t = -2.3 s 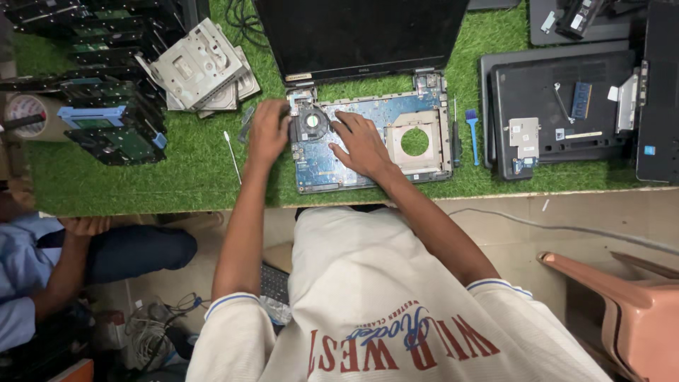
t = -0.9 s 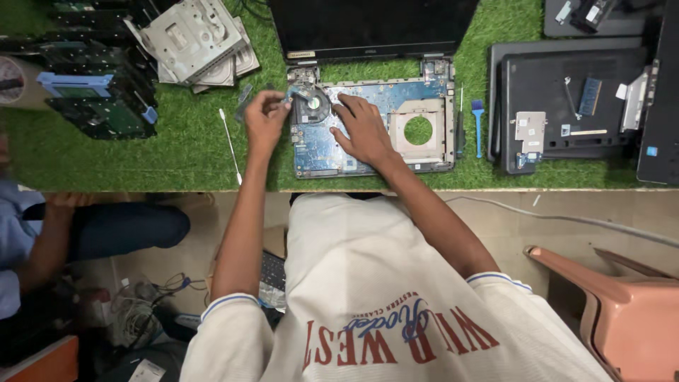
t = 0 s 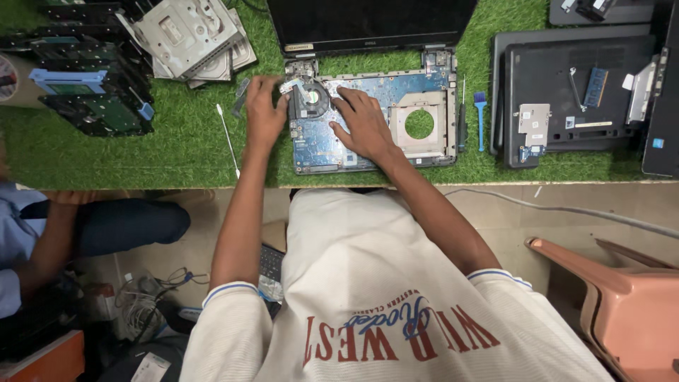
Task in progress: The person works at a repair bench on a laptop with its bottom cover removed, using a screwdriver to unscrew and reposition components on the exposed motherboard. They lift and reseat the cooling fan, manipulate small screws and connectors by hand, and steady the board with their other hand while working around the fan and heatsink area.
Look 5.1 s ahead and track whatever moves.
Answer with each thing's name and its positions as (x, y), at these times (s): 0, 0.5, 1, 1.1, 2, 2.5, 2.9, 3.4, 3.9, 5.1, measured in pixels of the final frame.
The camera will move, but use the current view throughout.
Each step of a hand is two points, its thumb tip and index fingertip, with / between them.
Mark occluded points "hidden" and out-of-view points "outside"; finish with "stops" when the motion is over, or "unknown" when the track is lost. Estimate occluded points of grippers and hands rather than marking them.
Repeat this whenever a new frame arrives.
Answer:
small blue circuit board with ribbon cable: (291, 86) (290, 87) (291, 88) (291, 87) (295, 86) (299, 88) (298, 102) stops
left hand: (287, 96)/(282, 75) (286, 93)/(285, 76) (289, 96)/(287, 75) (289, 97)/(286, 74) (301, 95)/(298, 73) (300, 93)/(299, 83) (293, 105)/(292, 95) (292, 107)/(284, 87) stops

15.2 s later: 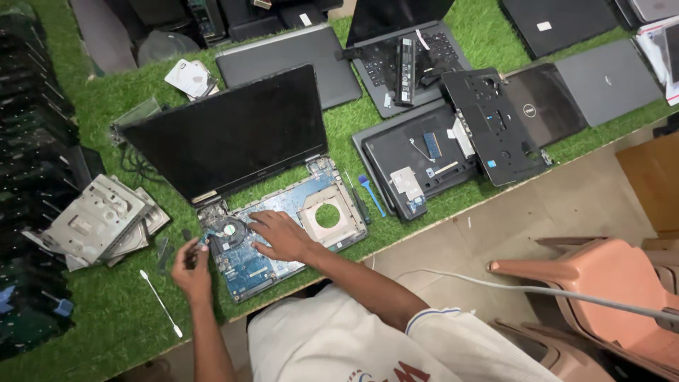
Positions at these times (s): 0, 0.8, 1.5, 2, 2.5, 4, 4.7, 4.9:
left hand: (204, 242)/(195, 234) (207, 242)/(194, 236) (211, 243)/(195, 242) (214, 245)/(196, 243) (217, 238)/(199, 242) (216, 234)/(201, 236) stops

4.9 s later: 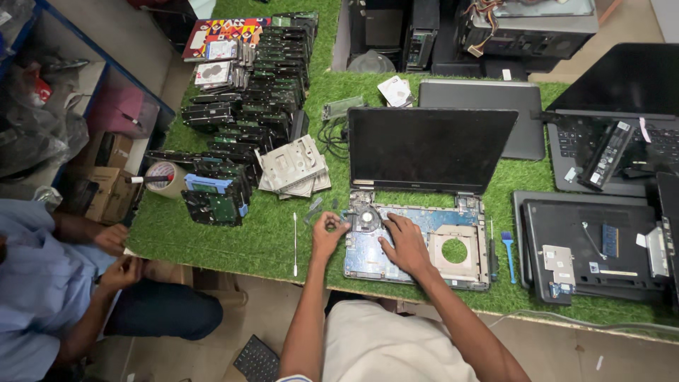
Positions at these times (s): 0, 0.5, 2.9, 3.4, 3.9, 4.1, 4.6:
small blue circuit board with ribbon cable: (347, 218) (346, 219) (345, 220) (345, 221) (361, 237) (363, 237) (369, 249)
left hand: (351, 222)/(341, 218) (350, 223)/(340, 219) (349, 225)/(339, 221) (349, 226)/(339, 221) (366, 239)/(357, 231) (368, 246)/(359, 234) (364, 257)/(356, 246)

